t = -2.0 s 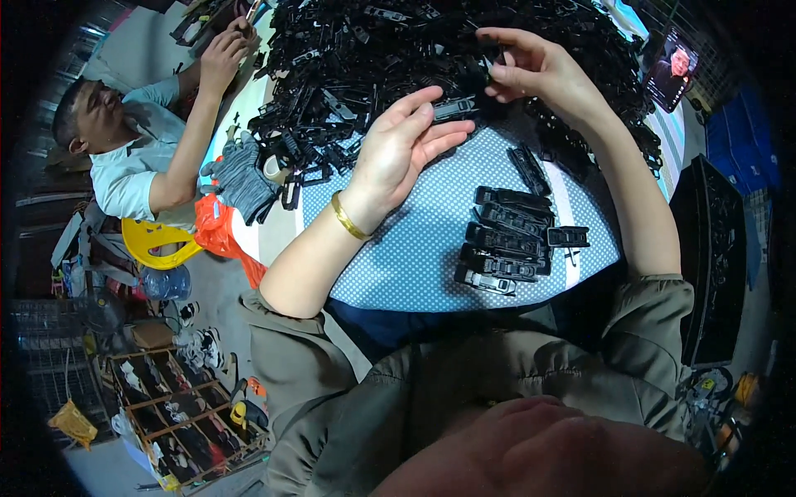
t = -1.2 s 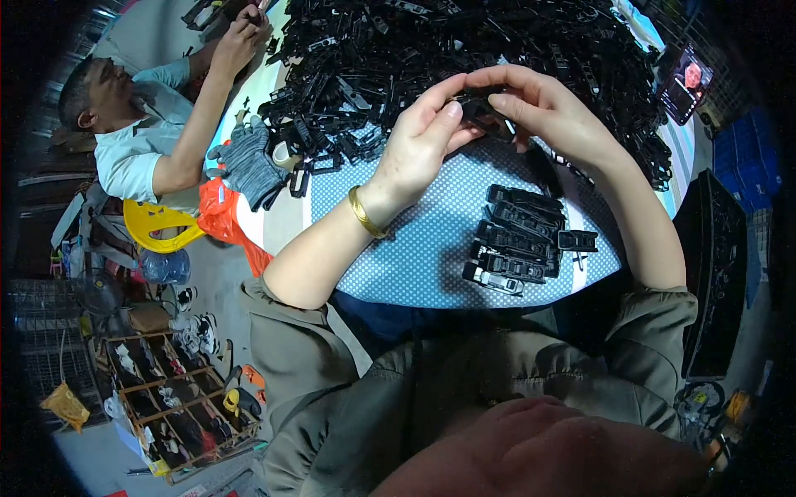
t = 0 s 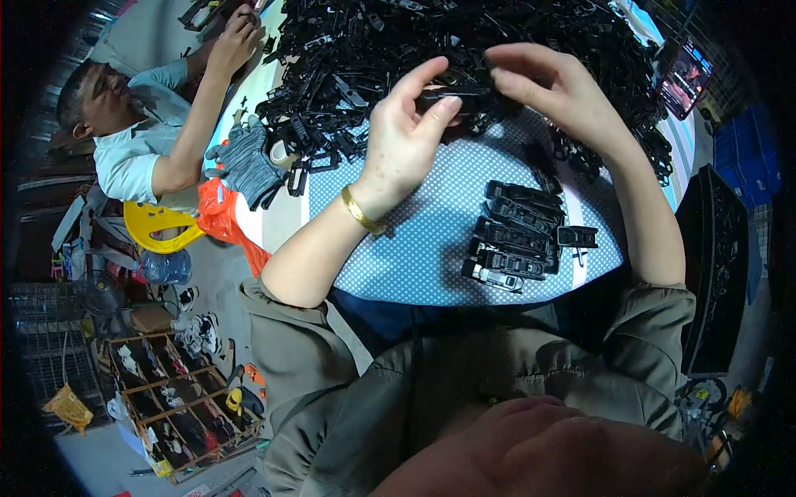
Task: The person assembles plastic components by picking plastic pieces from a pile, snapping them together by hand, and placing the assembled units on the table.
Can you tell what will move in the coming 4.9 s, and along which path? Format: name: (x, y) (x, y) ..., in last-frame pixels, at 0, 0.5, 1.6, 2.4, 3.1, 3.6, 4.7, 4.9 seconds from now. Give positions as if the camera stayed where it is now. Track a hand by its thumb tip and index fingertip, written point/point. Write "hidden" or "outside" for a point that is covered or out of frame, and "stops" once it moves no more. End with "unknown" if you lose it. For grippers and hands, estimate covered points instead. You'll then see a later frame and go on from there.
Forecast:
black plastic buckle body: (455, 97) (507, 148) (549, 222) stops
black plastic buckle frame: (463, 98) (518, 149) hidden hidden hidden hidden hidden hidden
black plastic buckle body: hidden hidden hidden (469, 136) (443, 87) (442, 77) (456, 97) (463, 95)
left hand: (459, 101)/(443, 63) (505, 157)/(518, 112) (481, 119)/(475, 64) (475, 140)/(476, 124) (438, 88)/(439, 80) (429, 82)/(433, 72) (447, 98)/(450, 88) (450, 98)/(455, 89)
right hand: (500, 78)/(494, 51) (551, 41)/(526, 25) (501, 78)/(489, 60) (495, 92)/(472, 64) (508, 82)/(500, 64) (500, 117)/(496, 101) (516, 80)/(507, 60) (513, 61)/(505, 47)

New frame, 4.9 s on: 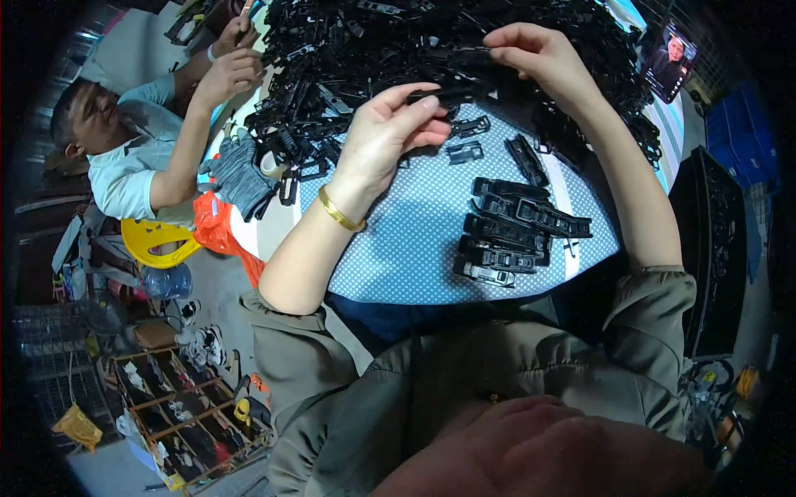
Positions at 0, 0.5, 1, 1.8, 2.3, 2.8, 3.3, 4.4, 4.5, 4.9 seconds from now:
black plastic buckle body: (445, 94) (465, 120) (470, 135) (434, 99) (437, 99) (432, 98) (425, 83) (437, 99) (441, 99) (502, 166)
left hand: (432, 98)/(437, 89) (458, 128)/(465, 106) (452, 141)/(472, 128) (427, 103)/(431, 71) (415, 102)/(420, 90) (438, 103)/(426, 69) (396, 82)/(407, 69) (439, 100)/(427, 64) (445, 106)/(435, 67) (491, 185)/(516, 140)
right hand: (494, 57)/(486, 43) (475, 98)/(452, 65) (502, 127)/(504, 111) (466, 74)/(476, 81) (464, 77)/(483, 89) (455, 96)/(484, 94) (491, 123)/(473, 94) (477, 77)/(474, 60) (468, 106)/(463, 97) (530, 5)/(516, 23)

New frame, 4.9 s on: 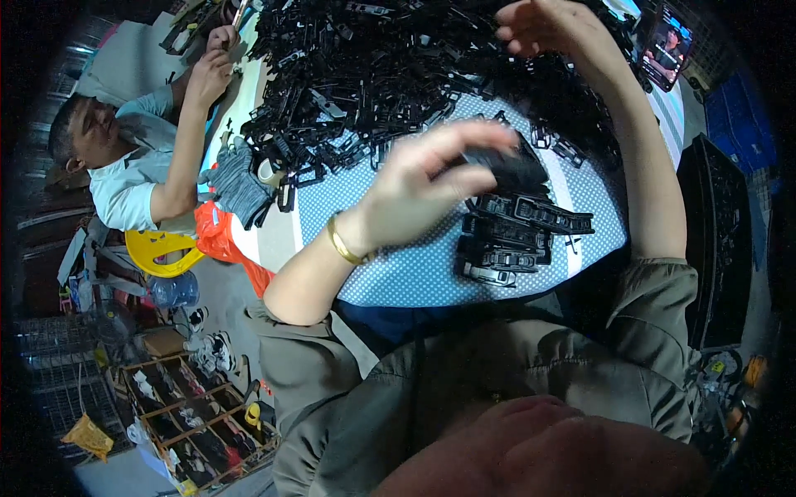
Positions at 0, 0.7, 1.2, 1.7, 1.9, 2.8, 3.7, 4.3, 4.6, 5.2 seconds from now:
black plastic buckle body: (500, 164) (545, 242) stops
black plastic buckle body: hidden (451, 78) (428, 96) (423, 116) (420, 114) (423, 105) (447, 108) (455, 126) (451, 103) (447, 106)
black plastic buckle frame: hidden hidden hidden hidden hidden hidden (481, 57) (447, 100) (458, 95) (460, 103)
left hand: (489, 184)/(513, 137) (436, 90)/(439, 77) (414, 93)/(423, 79) (430, 116)/(445, 105) (425, 115)/(439, 98) (405, 92)/(428, 69) (417, 98)/(432, 89) (442, 118)/(463, 111) (425, 105)/(447, 97) (431, 105)/(429, 80)
right hand: outside/(508, 18) (480, 78)/(465, 56) (505, 128)/(496, 108) (444, 126)/(433, 108) (450, 120)/(438, 104) (454, 122)/(438, 107) (486, 69)/(479, 45) (455, 114)/(457, 101) (470, 105)/(450, 72) (453, 114)/(433, 79)

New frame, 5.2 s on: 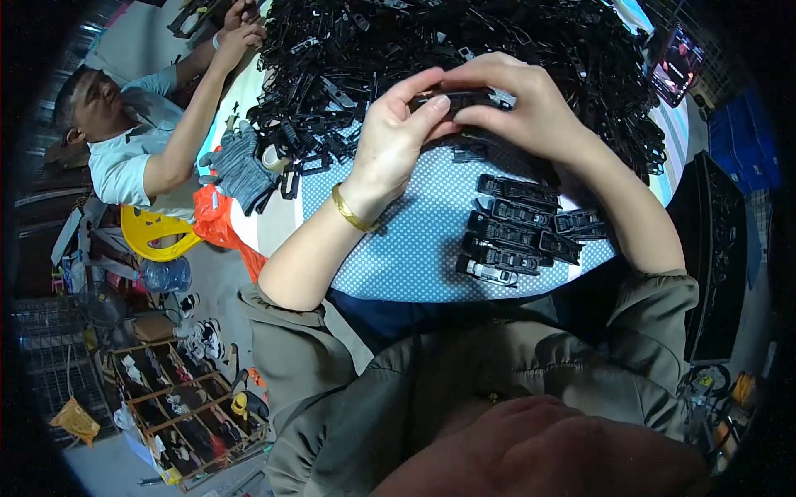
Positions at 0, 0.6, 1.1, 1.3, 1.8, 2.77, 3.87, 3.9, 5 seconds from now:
black plastic buckle body: (458, 103) (510, 196) (518, 228) stops
black plastic buckle frame: (473, 101) (520, 197) hidden hidden hidden hidden hidden hidden hidden
black plastic buckle body: hidden hidden (470, 61) (441, 107) (451, 109) (445, 104) (461, 99) (460, 96) (448, 106)
black plastic buckle frame: hidden hidden hidden hidden hidden hidden (487, 45) (489, 48) (471, 105)
left hand: (443, 100)/(442, 76) (518, 223)/(534, 189) (465, 116)/(458, 84) (457, 108)/(447, 70) (432, 94)/(447, 95) (428, 93)/(446, 85) (434, 95)/(447, 87) (433, 94)/(446, 86) (447, 105)/(426, 77)
right hand: (465, 111)/(448, 74) (496, 53)/(493, 39) (489, 74)/(482, 55) (468, 115)/(464, 98) (509, 65)/(500, 51) (465, 111)/(449, 95) (487, 56)/(475, 31) (484, 54)/(477, 35) (471, 102)/(483, 109)

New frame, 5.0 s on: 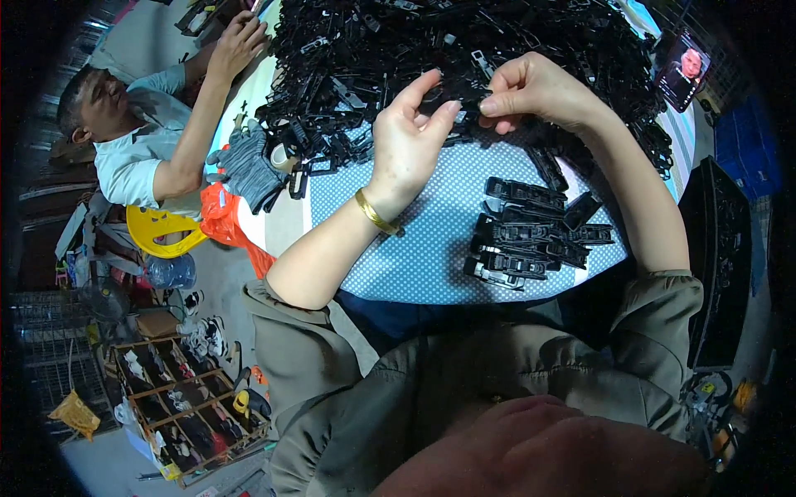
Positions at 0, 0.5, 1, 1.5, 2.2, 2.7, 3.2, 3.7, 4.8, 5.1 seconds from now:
black plastic buckle body: (458, 109) (456, 101) (443, 91) (439, 95) (514, 144) (532, 197) stops
black plastic buckle frame: (480, 109) (475, 104) (459, 88) (454, 94) (525, 146) hidden hidden hidden hidden hidden
black plastic buckle body: hidden hidden hidden hidden hidden hidden hidden hidden (450, 96) (454, 79)
left hand: (456, 109)/(436, 80) (453, 112)/(430, 83) (442, 96)/(419, 70) (441, 103)/(424, 70) (499, 153)/(515, 124) (457, 70)/(457, 56) (537, 40)/(517, 27) (523, 13)/(512, 3) (452, 98)/(453, 76) (438, 77)/(444, 58)
right hand: (480, 106)/(492, 113) (479, 118)/(491, 121) (467, 93)/(482, 96) (453, 112)/(476, 120) (543, 18)/(528, 39) (510, 128)/(519, 117) (508, 120)/(505, 121) (503, 124)/(502, 109) (481, 98)/(469, 75) (504, 49)/(492, 31)

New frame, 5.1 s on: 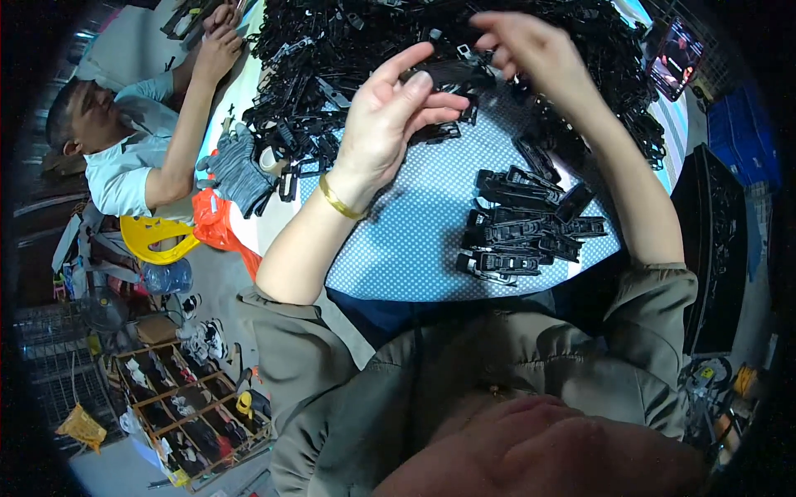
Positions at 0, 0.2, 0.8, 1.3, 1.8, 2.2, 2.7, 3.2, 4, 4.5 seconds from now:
black plastic buckle body: (440, 75) (440, 79) (447, 91) (458, 97) (458, 99) (448, 93) (514, 171) (502, 186) stops
black plastic buckle frame: hidden (518, 30) (463, 80) (473, 94) (473, 96) (460, 92) (519, 173) hidden hidden hidden
black plastic buckle body: hidden hidden hidden hidden hidden hidden hidden (442, 72) (451, 96) (454, 105)
glossy slotted buckle lever: (469, 57) (469, 57) (469, 57) (469, 57) (469, 57) (469, 57) (469, 57) (469, 57) (475, 62) (468, 83)
left hand: (423, 74)/(429, 54) (414, 77)/(426, 64) (424, 93)/(434, 75) (435, 101)/(444, 78) (440, 103)/(442, 77) (437, 93)/(437, 60) (498, 185)/(521, 159) (442, 94)/(453, 76) (439, 110)/(450, 101) (442, 106)/(443, 91)
right hand: (491, 42)/(478, 24) (529, 26)/(527, 13) (475, 79)/(463, 60) (466, 100)/(476, 86) (467, 101)/(479, 86) (457, 100)/(448, 82) (510, 13)/(528, 16) (472, 66)/(466, 46) (491, 84)/(482, 55) (479, 86)/(463, 60)

